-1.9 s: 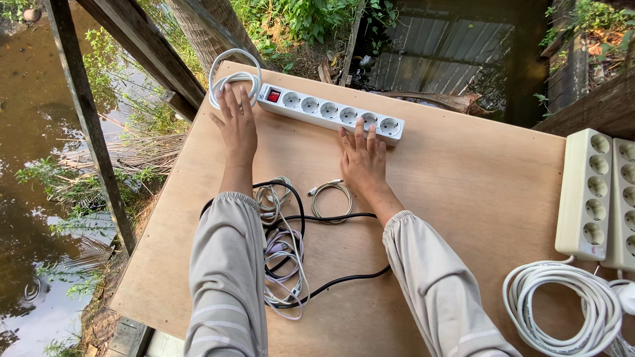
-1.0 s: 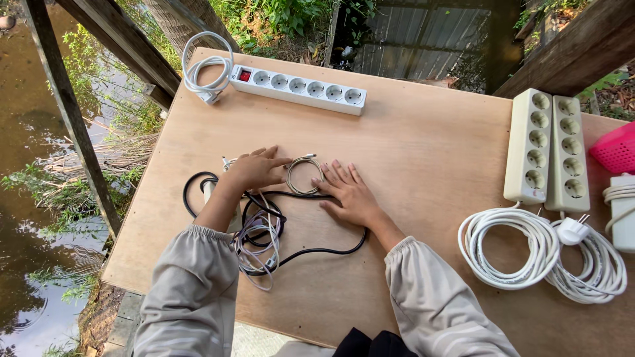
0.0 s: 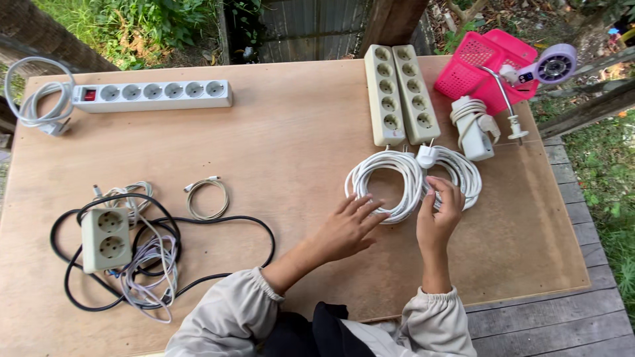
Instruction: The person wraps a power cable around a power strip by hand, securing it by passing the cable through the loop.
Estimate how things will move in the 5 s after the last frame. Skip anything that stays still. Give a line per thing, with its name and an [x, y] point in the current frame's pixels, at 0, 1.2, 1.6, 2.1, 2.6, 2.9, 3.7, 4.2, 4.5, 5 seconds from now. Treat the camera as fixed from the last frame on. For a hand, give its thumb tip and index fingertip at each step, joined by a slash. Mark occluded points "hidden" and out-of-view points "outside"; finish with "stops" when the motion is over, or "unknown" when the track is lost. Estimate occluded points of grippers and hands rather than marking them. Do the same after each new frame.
cream five-socket power strip with white cord: [385, 95] [361, 113] [359, 113] [360, 113] [360, 113] [362, 113] [309, 130] [219, 141] [219, 144] [192, 130]
left hand: [373, 242]/[385, 210] [310, 254]/[306, 235] [304, 252]/[309, 224] [305, 259]/[324, 224] [334, 251]/[333, 213] [334, 251]/[332, 216] [176, 184]/[180, 162] [92, 173]/[54, 143] [106, 177]/[72, 150] [86, 146]/[35, 135]
right hand: [431, 190]/[429, 179] [376, 209]/[364, 187] [368, 216]/[358, 203] [320, 224]/[301, 205] [326, 218]/[305, 195] [372, 145]/[345, 122] [280, 156]/[275, 114] [176, 160]/[173, 123] [170, 159]/[170, 128] [187, 145]/[191, 112]

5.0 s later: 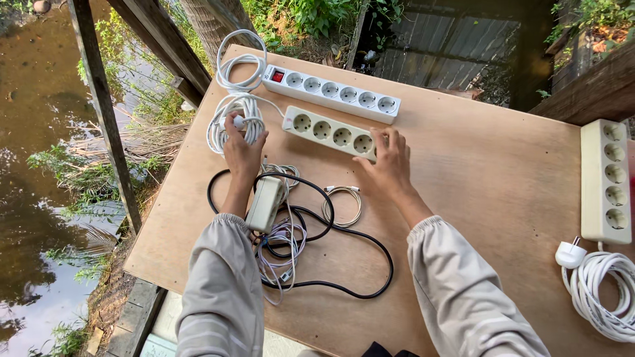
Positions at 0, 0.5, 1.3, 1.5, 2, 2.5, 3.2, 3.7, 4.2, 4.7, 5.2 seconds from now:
cream five-socket power strip with white cord: [337, 135] [316, 115] [323, 113] [326, 111] [327, 104] [330, 97] stops
left hand: [266, 134]/[235, 113] [258, 114]/[215, 110] [250, 125]/[245, 110] [249, 120]/[246, 101] [261, 121]/[257, 88] [270, 119]/[253, 70] [259, 94]/[224, 74] [251, 97]/[223, 82] [280, 104]/[273, 76] [291, 101]/[268, 71] [267, 89]/[268, 61]
right hand: [354, 161]/[372, 131] [336, 143]/[351, 116] [342, 140]/[361, 111] [343, 138]/[359, 112] [348, 126]/[360, 100] [357, 118]/[371, 110] stops

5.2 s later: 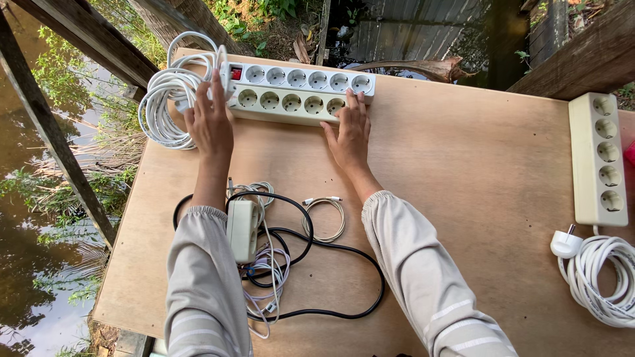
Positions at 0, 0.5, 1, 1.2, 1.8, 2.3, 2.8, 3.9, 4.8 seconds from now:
cream five-socket power strip with white cord: [290, 104] [292, 105] [291, 110] [291, 110] [287, 111] [284, 117] stops
left hand: [219, 102]/[213, 72] [234, 114]/[185, 81] [218, 159]/[177, 133] [218, 160]/[174, 138] [358, 128]/[347, 81] [355, 131]/[349, 96] [453, 185]/[464, 140] [571, 324]/[573, 282] [452, 332]/[456, 307]
right hand: [322, 124]/[336, 117] [327, 125]/[338, 115] [326, 135]/[355, 98] [327, 142]/[352, 103] [390, 231]/[389, 205] [410, 246]/[409, 219] [528, 283]/[551, 274] [620, 315]/outside [570, 267]/[572, 256]

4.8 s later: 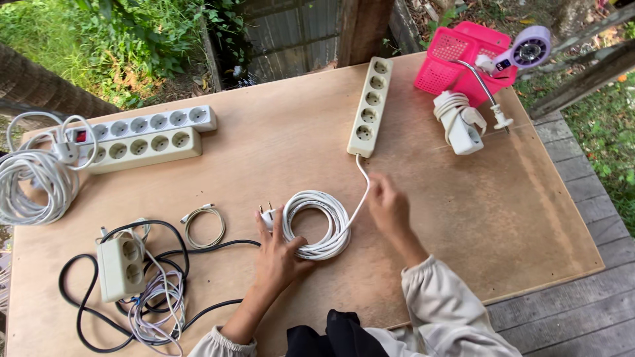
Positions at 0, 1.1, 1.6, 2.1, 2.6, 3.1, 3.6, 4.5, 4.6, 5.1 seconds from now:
cream five-socket power strip with white cord: [370, 107] [312, 158] [174, 179] [162, 182] [151, 179] [147, 184] stops
two-socket power strip with black cable: [121, 267] [121, 267] [121, 267] [121, 267] [121, 267] [121, 267] [70, 288] [318, 277] [322, 281] [321, 273]
left hand: [311, 265]/[305, 244] [210, 296]/[213, 285] [52, 293]/[36, 277] [68, 242]/[39, 247] [72, 231]/[44, 222] [75, 273]/[47, 266] [88, 301]/[37, 306] [305, 317]/[284, 280] [304, 319]/[285, 278] [310, 303]/[304, 283]
right hand: [371, 182]/[372, 174] [319, 172]/[318, 154] [184, 204]/[190, 185] [169, 196]/[150, 188] [152, 196]/[131, 186] [162, 229]/[152, 214] [177, 269]/[169, 263] [340, 264]/[304, 237] [348, 263]/[318, 256] [372, 208]/[365, 229]

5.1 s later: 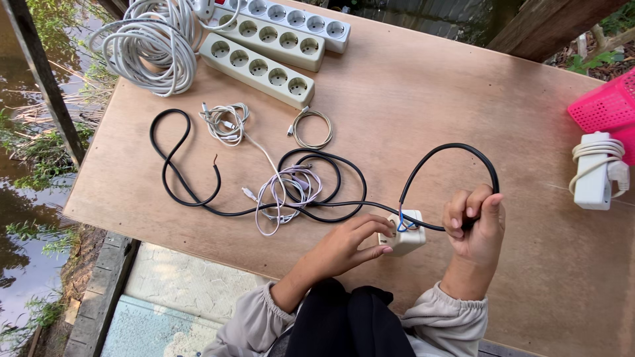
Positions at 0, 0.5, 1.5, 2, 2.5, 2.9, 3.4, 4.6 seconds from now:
two-socket power strip with black cable: [402, 232] [394, 229] [477, 247] [513, 252] [362, 238] [370, 243] [394, 246] [409, 255]
small coiled beige cable: [312, 129] [312, 129] [312, 129] [312, 129] [312, 129] [312, 129] [312, 129] [259, 116]
lilac USB cable: [288, 193] [288, 193] [211, 165] [149, 171] [242, 118] [242, 118] [242, 118] [211, 110]
tangled off-white USB cable: [226, 123] [226, 123] [216, 121] [208, 116] [218, 184] stops
small coiled white USB cable: hidden hidden [241, 164] [301, 164] [301, 164] [301, 164] [301, 164] [269, 136]
left hand: [388, 253]/[389, 233] [381, 246]/[381, 210] [203, 152]/[195, 146] [155, 155]/[124, 145] [282, 158]/[277, 133] [296, 163]/[295, 154] [323, 182]/[328, 166] [254, 133]/[249, 125]
right hand: [504, 197]/[475, 214] [424, 233]/[414, 208] [472, 244]/[483, 214] [508, 247]/[534, 228] [345, 248]/[334, 199] [348, 245]/[345, 210] [373, 249]/[370, 215] [385, 251]/[380, 223]

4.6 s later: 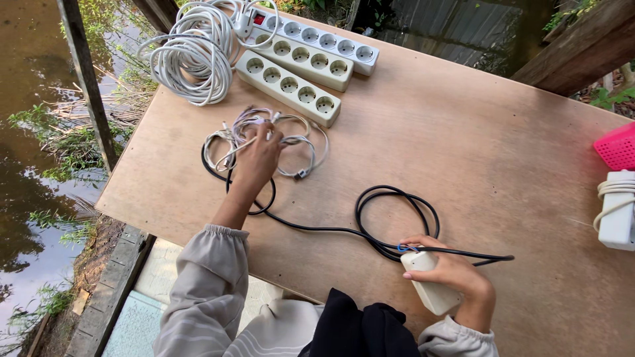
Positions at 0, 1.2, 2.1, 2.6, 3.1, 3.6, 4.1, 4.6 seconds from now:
two-socket power strip with black cable: [430, 281] [487, 322] [527, 304] [527, 319] outside [605, 306] [541, 293] [448, 231]
small coiled beige cable: [291, 132] [264, 133] stops
lilac USB cable: [250, 126] [232, 156] stops
small coiled white USB cable: [302, 154] [276, 145] stops
left hand: [284, 147]/[280, 140] [428, 291]/[450, 241] [415, 244]/[418, 238] [420, 241]/[425, 226] [378, 238]/[387, 226] [331, 242]/[336, 227] [486, 300]/[526, 207] [443, 222]/[442, 196]
right hand: [407, 276]/[402, 246] [477, 320]/[469, 277] [550, 264]/[482, 261] [543, 275]/[471, 260] outside outside [588, 310]/[544, 261] [482, 219]/[453, 198]

